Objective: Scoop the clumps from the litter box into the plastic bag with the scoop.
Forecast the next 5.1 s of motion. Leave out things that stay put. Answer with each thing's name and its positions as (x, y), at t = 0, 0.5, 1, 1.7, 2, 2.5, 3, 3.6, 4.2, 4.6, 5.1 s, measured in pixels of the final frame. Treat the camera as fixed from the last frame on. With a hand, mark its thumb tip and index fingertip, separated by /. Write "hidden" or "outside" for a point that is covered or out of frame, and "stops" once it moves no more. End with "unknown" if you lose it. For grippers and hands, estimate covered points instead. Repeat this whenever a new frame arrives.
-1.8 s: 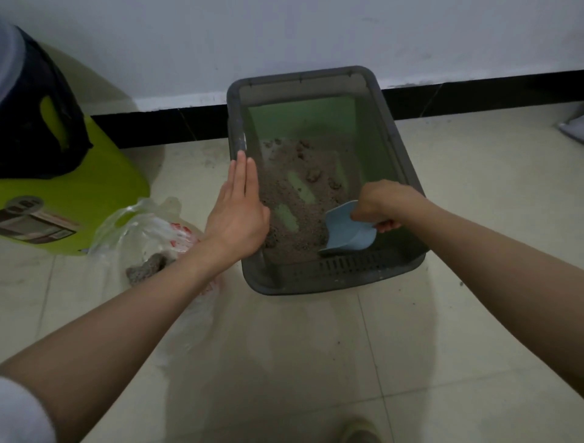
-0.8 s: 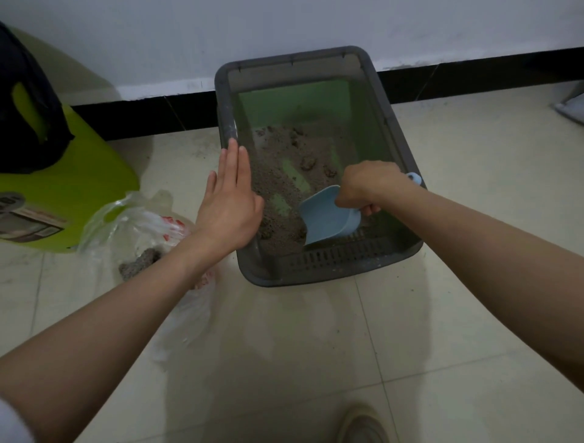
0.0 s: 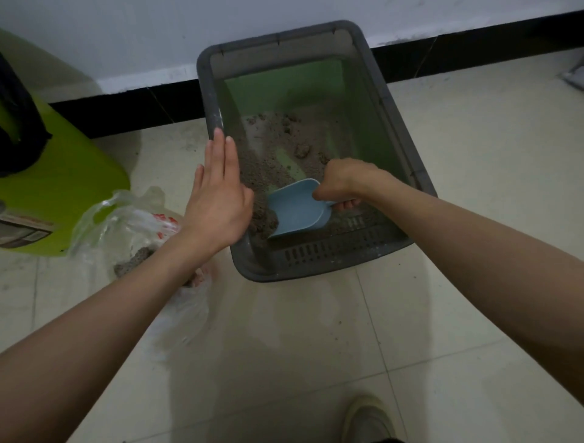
light blue plastic scoop: (299, 207) (281, 198) (287, 163) (295, 160) (296, 156) (293, 166) (290, 166) (274, 140) (273, 140) (261, 131) (263, 118)
large gray litter clump: (262, 222) (258, 208) (254, 148) (247, 142) (247, 142) (247, 142) (247, 142) (244, 117) (242, 113) (232, 97) (234, 79)
right hand: (319, 193)/(335, 204) (300, 184)/(319, 189) (312, 179)/(309, 190) (319, 169)/(322, 182) (318, 165)/(325, 179) (316, 168)/(323, 174) (313, 168)/(318, 172) (291, 142)/(301, 143) (290, 144)/(301, 148) (277, 141)/(279, 156) (283, 142)/(282, 154)

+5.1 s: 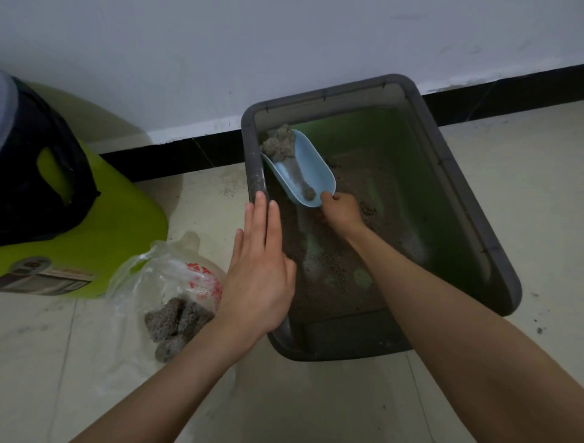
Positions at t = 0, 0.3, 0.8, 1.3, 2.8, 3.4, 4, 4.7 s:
light blue plastic scoop: (304, 171) (337, 176) (236, 199) (163, 347) (374, 226) (351, 217) (360, 205) (349, 207)
large gray litter clump: (279, 144) (310, 154) outside outside hidden hidden hidden hidden
left hand: (283, 250)/(267, 195) (282, 244)/(262, 194) (170, 284)/(155, 245) (112, 377)/(98, 366) (282, 237)/(263, 193) (285, 221)/(259, 180) stops
right hand: (323, 195)/(322, 209) (361, 201)/(354, 219) (284, 242)/(272, 270) (192, 347)/(199, 376) (392, 241)/(385, 260) (363, 227)/(357, 243) (370, 213)/(381, 225) (361, 214)/(370, 225)

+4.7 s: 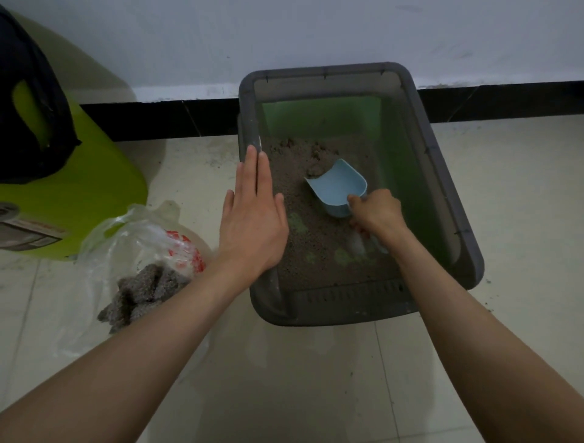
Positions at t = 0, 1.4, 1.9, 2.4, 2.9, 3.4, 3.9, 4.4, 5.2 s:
light blue plastic scoop: (338, 187) (298, 164) (300, 152) (318, 167) (328, 168) (325, 161) (342, 156) (343, 148) (224, 159)
bunch of small litter clumps: hidden (288, 143) (292, 144) (313, 172) (321, 165) (325, 149) (336, 147) (337, 141) (210, 156)
left hand: (279, 190)/(259, 148) (281, 189)/(261, 147) (282, 188)/(261, 146) (282, 188)/(261, 146) (282, 188)/(261, 145) (282, 187)/(261, 146) (283, 185)/(263, 143) (281, 186)/(262, 143) (152, 255)/(140, 212)
right hand: (349, 194)/(355, 207) (307, 175)/(300, 191) (309, 179)/(303, 185) (326, 192)/(320, 201) (335, 184)/(334, 191) (332, 178)/(324, 180) (351, 165)/(347, 182) (353, 178)/(345, 185) (265, 209)/(257, 230)

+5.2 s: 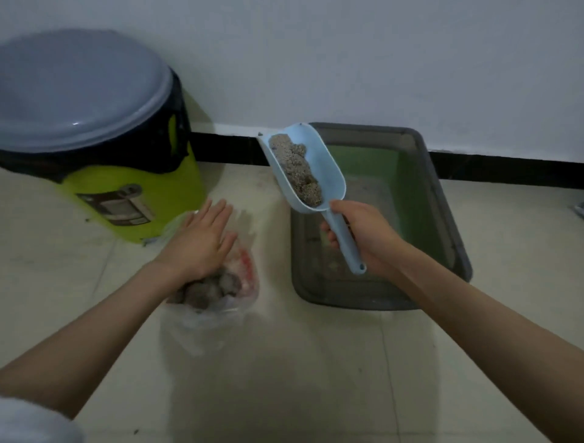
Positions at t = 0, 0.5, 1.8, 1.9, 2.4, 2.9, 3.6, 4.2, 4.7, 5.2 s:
light blue plastic scoop: (305, 172) (210, 272) (390, 250) (392, 248) (385, 227) (385, 215) (381, 195) (373, 193) (359, 193) (354, 187)
bunch of small litter clumps: (297, 169) (207, 274) hidden hidden hidden hidden hidden hidden hidden hidden
left hand: (229, 236)/(223, 205) (155, 297)/(140, 282) (336, 220)/(323, 189) (334, 222)/(324, 189) (330, 209)/(317, 177) (333, 199)/(317, 170) (327, 197)/(316, 168) (329, 195)/(316, 166) stops
right hand: (324, 207)/(318, 220) (228, 265)/(238, 278) (399, 250)/(397, 267) (399, 247)/(398, 264) (389, 234)/(382, 249) (387, 228)/(380, 232) (382, 208)/(375, 217) (377, 214)/(371, 227) (363, 200)/(360, 213) (357, 203)/(353, 216)

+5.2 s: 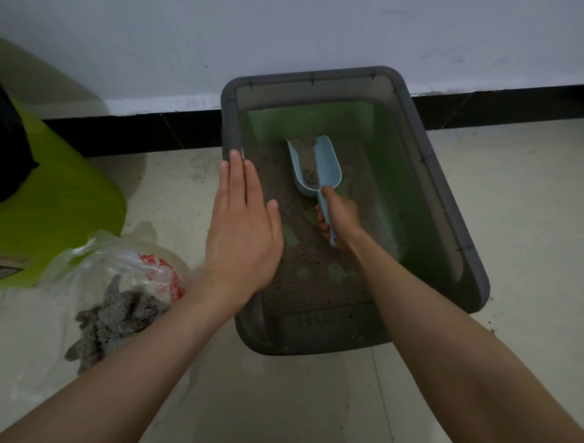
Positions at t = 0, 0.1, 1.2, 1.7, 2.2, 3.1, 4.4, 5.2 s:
light blue plastic scoop: (315, 166) (316, 164) (281, 172) (309, 158) (327, 166) (74, 368) (380, 233) (368, 247)
left hand: (272, 195)/(243, 154) (272, 195)/(242, 154) (272, 195)/(243, 154) (273, 194)/(243, 153) (269, 194)/(242, 154) (49, 387)/(13, 365) (269, 230)/(237, 185) (267, 224)/(237, 181)
right hand: (322, 188)/(318, 208) (323, 189)/(317, 209) (290, 184)/(291, 205) (318, 193)/(313, 214) (341, 204)/(339, 227) (119, 362)/(139, 403) (407, 232)/(429, 272) (379, 260)/(369, 266)

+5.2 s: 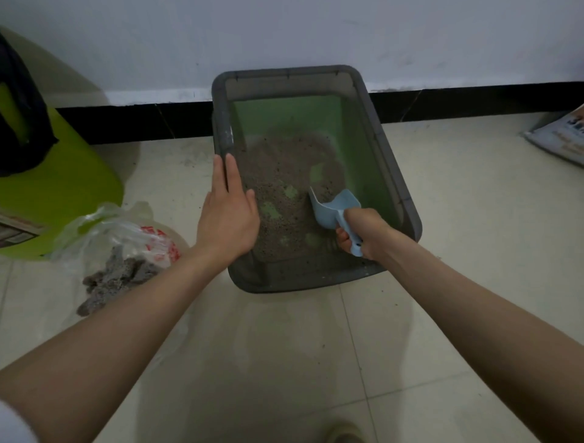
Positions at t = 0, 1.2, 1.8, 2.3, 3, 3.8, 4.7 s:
light blue plastic scoop: (335, 209) (326, 147) (317, 139) (278, 142) (288, 143) (302, 138) (297, 177)
right hand: (344, 221)/(336, 223) (332, 163)/(324, 173) (326, 165)/(318, 172) (300, 154)/(304, 170) (311, 143)/(320, 155) (319, 167)/(313, 174) (314, 186)/(313, 201)

